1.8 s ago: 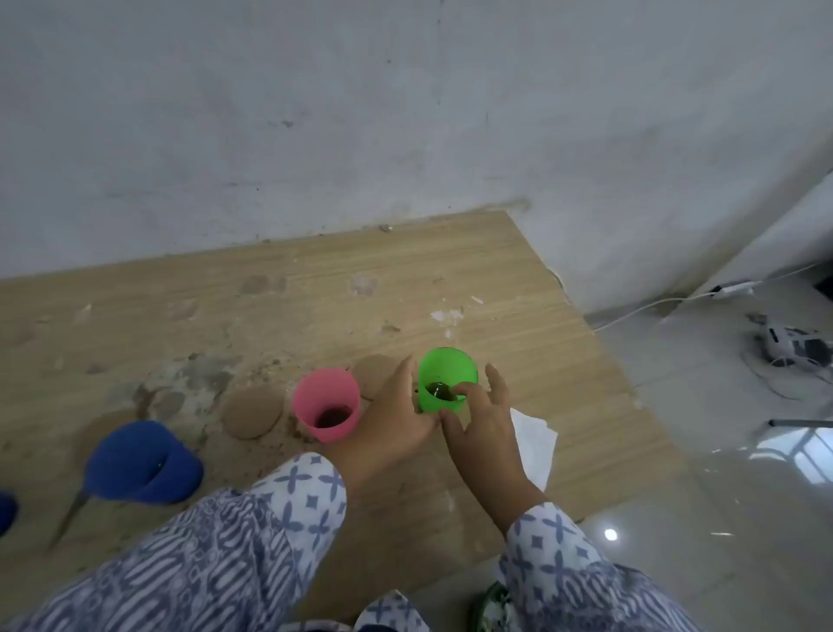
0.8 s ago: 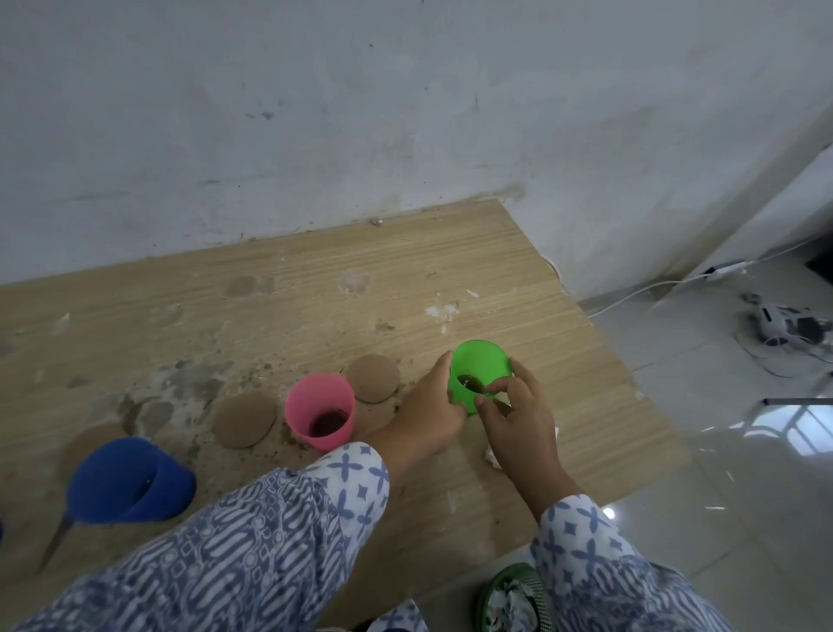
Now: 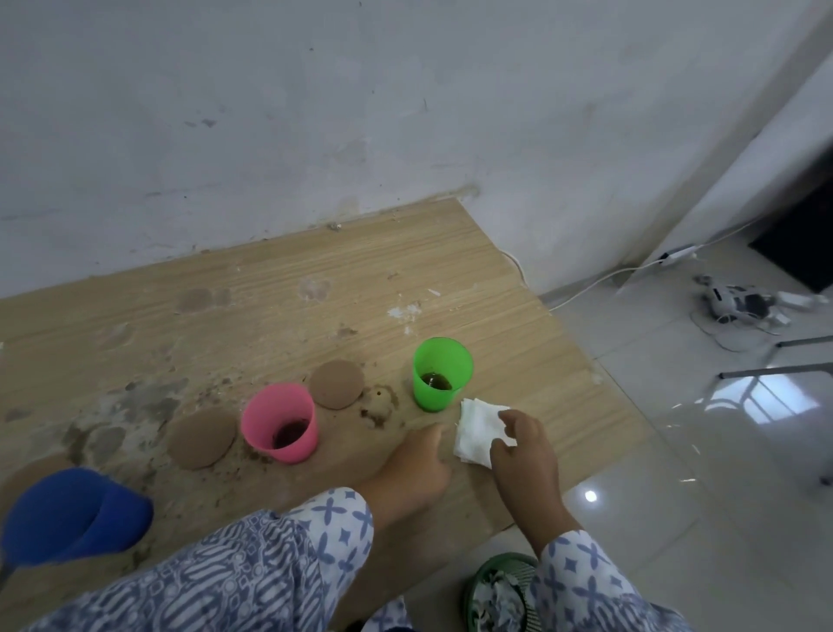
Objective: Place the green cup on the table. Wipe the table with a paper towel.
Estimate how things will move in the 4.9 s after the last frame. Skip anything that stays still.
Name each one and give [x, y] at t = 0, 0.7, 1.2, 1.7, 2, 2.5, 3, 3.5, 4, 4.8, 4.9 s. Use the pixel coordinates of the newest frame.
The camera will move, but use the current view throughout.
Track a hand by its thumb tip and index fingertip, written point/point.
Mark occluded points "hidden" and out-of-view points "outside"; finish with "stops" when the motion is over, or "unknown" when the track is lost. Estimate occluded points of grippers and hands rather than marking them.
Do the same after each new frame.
white paper towel: [483, 431] [482, 428] [471, 432] [475, 431] [479, 431] [449, 424] [382, 425] [390, 419] [389, 425] [378, 404] [383, 402]
left hand: [447, 457]/[448, 420] [457, 460]/[460, 435] [459, 458]/[464, 429] [467, 457]/[468, 442] [484, 437]/[475, 406] [443, 430]/[444, 447] [380, 443]/[381, 424] [371, 445]/[366, 402] [365, 434]/[353, 388] [370, 482]/[358, 447] [369, 480]/[356, 439]
right hand: [502, 440]/[501, 411] [492, 433]/[488, 422] [489, 408]/[483, 401] [492, 415]/[490, 413] [496, 418]/[493, 416] [448, 448]/[446, 428] [390, 433]/[386, 428] [380, 444]/[389, 428] [393, 450]/[388, 431] [374, 429]/[369, 407] [377, 437]/[370, 426]

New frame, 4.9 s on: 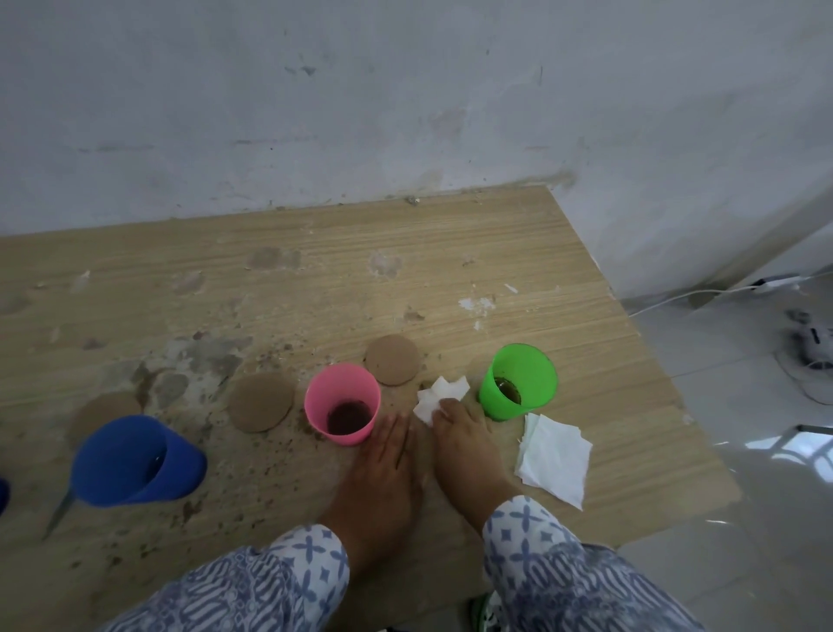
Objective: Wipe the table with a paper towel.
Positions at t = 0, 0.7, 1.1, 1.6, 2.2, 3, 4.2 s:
white paper towel: [441, 399] [436, 405] [431, 404] [415, 394] [424, 413] [422, 415] [427, 403]
right hand: [431, 435]/[424, 420] [430, 450]/[427, 436] [424, 435]/[424, 411] [418, 401]/[413, 391] [433, 447]/[429, 438] [428, 412]/[430, 424] [437, 408]/[437, 412]

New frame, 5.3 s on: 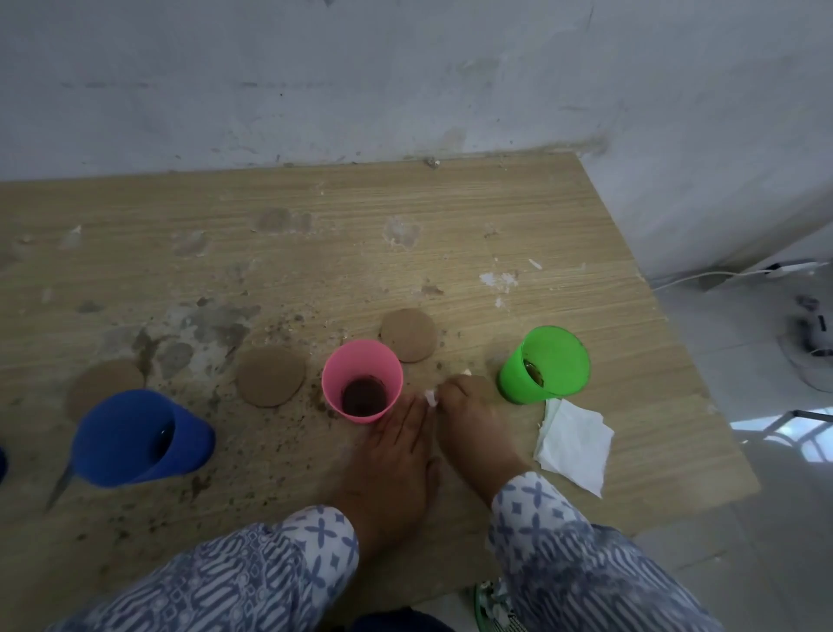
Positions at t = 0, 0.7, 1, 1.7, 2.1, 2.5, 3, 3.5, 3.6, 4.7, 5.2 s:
white paper towel: [435, 395] [442, 381] [443, 400] [436, 373] [443, 404] [442, 383] [440, 400] [473, 404] [479, 407] [439, 389] [449, 418]
left hand: [435, 458]/[424, 409] [433, 457]/[421, 411] [434, 458]/[426, 408] [433, 459]/[421, 411] [435, 457]/[422, 412] [434, 458]/[420, 415] [433, 458]/[421, 412] [438, 444]/[438, 390] [434, 447]/[447, 403] [424, 440]/[452, 413] [432, 425]/[449, 406]
right hand: [443, 398]/[440, 403] [451, 393]/[449, 393] [448, 402]/[447, 412] [446, 388]/[444, 384] [450, 414]/[446, 413] [445, 398]/[443, 393] [441, 407]/[445, 406] [468, 409]/[462, 402] [468, 413]/[460, 411] [450, 392]/[448, 382] [451, 418]/[446, 421]

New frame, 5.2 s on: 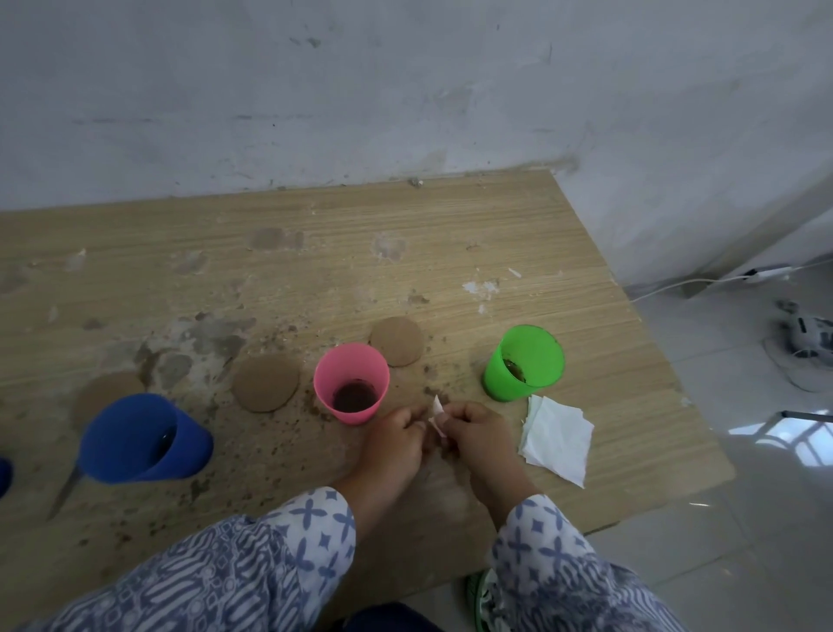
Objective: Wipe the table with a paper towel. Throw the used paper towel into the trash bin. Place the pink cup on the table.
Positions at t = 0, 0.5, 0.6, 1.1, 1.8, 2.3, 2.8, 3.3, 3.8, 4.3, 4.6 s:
white paper towel: [436, 417] [450, 424] [454, 428] [540, 532] outside hidden hidden hidden hidden hidden hidden
left hand: [420, 424]/[436, 406] [446, 430]/[453, 418] [449, 436]/[457, 426] [539, 541]/[538, 534] outside outside outside/[610, 627] [502, 501]/[535, 468] [412, 444]/[425, 398] [423, 387]/[416, 340] [422, 354]/[398, 315]
right hand: [438, 417]/[434, 420] [447, 447]/[441, 426] [453, 447]/[451, 432] [533, 540]/[530, 531] outside outside outside/[591, 613] [534, 508]/[533, 493] [453, 428]/[444, 410] [452, 403]/[444, 383] [458, 410]/[441, 385]

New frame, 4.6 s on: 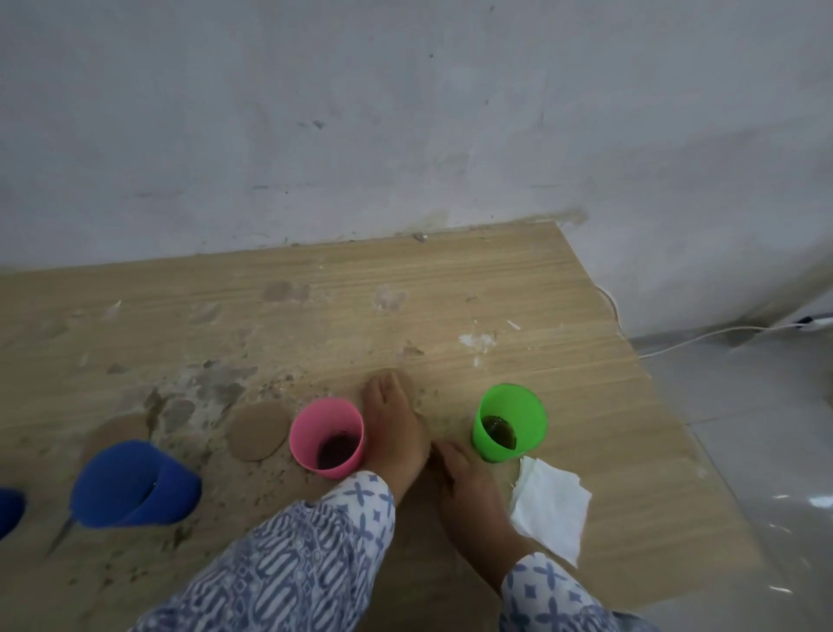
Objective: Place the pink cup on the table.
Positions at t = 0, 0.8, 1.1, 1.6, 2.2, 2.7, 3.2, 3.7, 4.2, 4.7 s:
green plastic cup: [509, 422] [509, 422] [509, 422] [509, 422] [508, 418] [460, 406] [428, 416] stops
round brown coaster: [388, 392] [404, 416] [416, 428] [428, 437] [423, 443] stops
left hand: [409, 408]/[388, 368] [421, 420]/[398, 376] [444, 436]/[414, 381] [452, 449]/[423, 388] [528, 459]/[493, 390] [484, 437]/[458, 379] [457, 442]/[425, 391] [450, 448]/[389, 376] [450, 448]/[399, 365] [394, 473]/[341, 385]
right hand: [439, 470]/[426, 442] [444, 464]/[432, 444] [449, 475]/[435, 464] [463, 487]/[452, 461] [516, 448]/[547, 391] [473, 431]/[489, 370] [441, 434]/[454, 375] [438, 434]/[455, 375] [439, 415]/[446, 365] [391, 453]/[384, 409]

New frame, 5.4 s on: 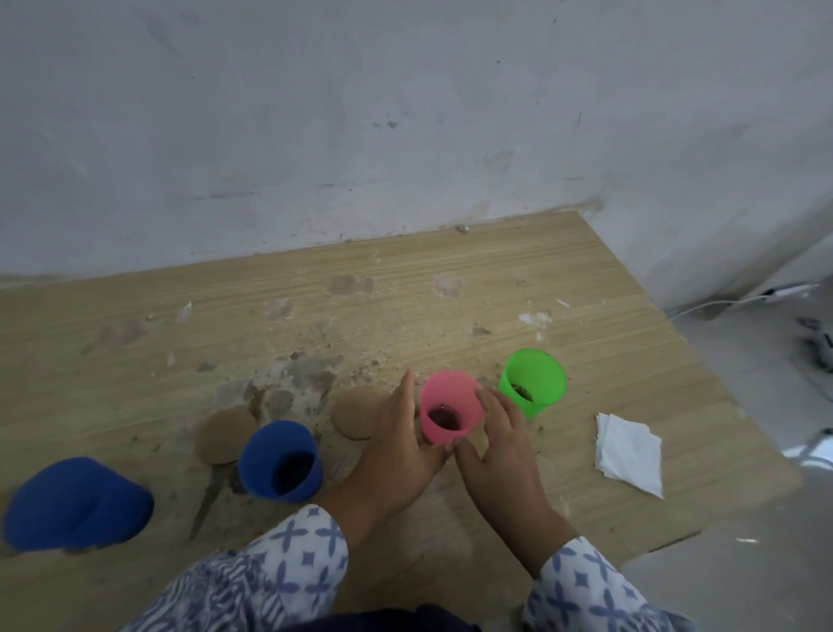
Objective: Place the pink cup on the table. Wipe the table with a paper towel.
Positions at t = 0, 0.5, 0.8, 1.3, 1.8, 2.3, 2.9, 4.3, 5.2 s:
pink plastic cup: [450, 407] [452, 409] [477, 425] [486, 431] stops
white paper towel: [629, 452] [629, 452] [629, 452] [629, 452] [629, 452] [629, 452] [628, 442] [635, 442] [673, 441]
left hand: [462, 438]/[407, 362] [463, 430]/[436, 376] [482, 453]/[462, 395] [497, 458]/[476, 398] [476, 457]/[466, 394] [595, 506]/[618, 452] [614, 440]/[609, 414] [619, 425]/[618, 416] [673, 438]/[664, 441]
right hand: [459, 436]/[478, 385] [454, 430]/[482, 382] [479, 455]/[507, 405] [487, 459]/[518, 411] [501, 472]/[531, 421] [581, 483]/[590, 445] [640, 460]/[630, 439] [641, 466]/[621, 447] [662, 450]/[659, 445]

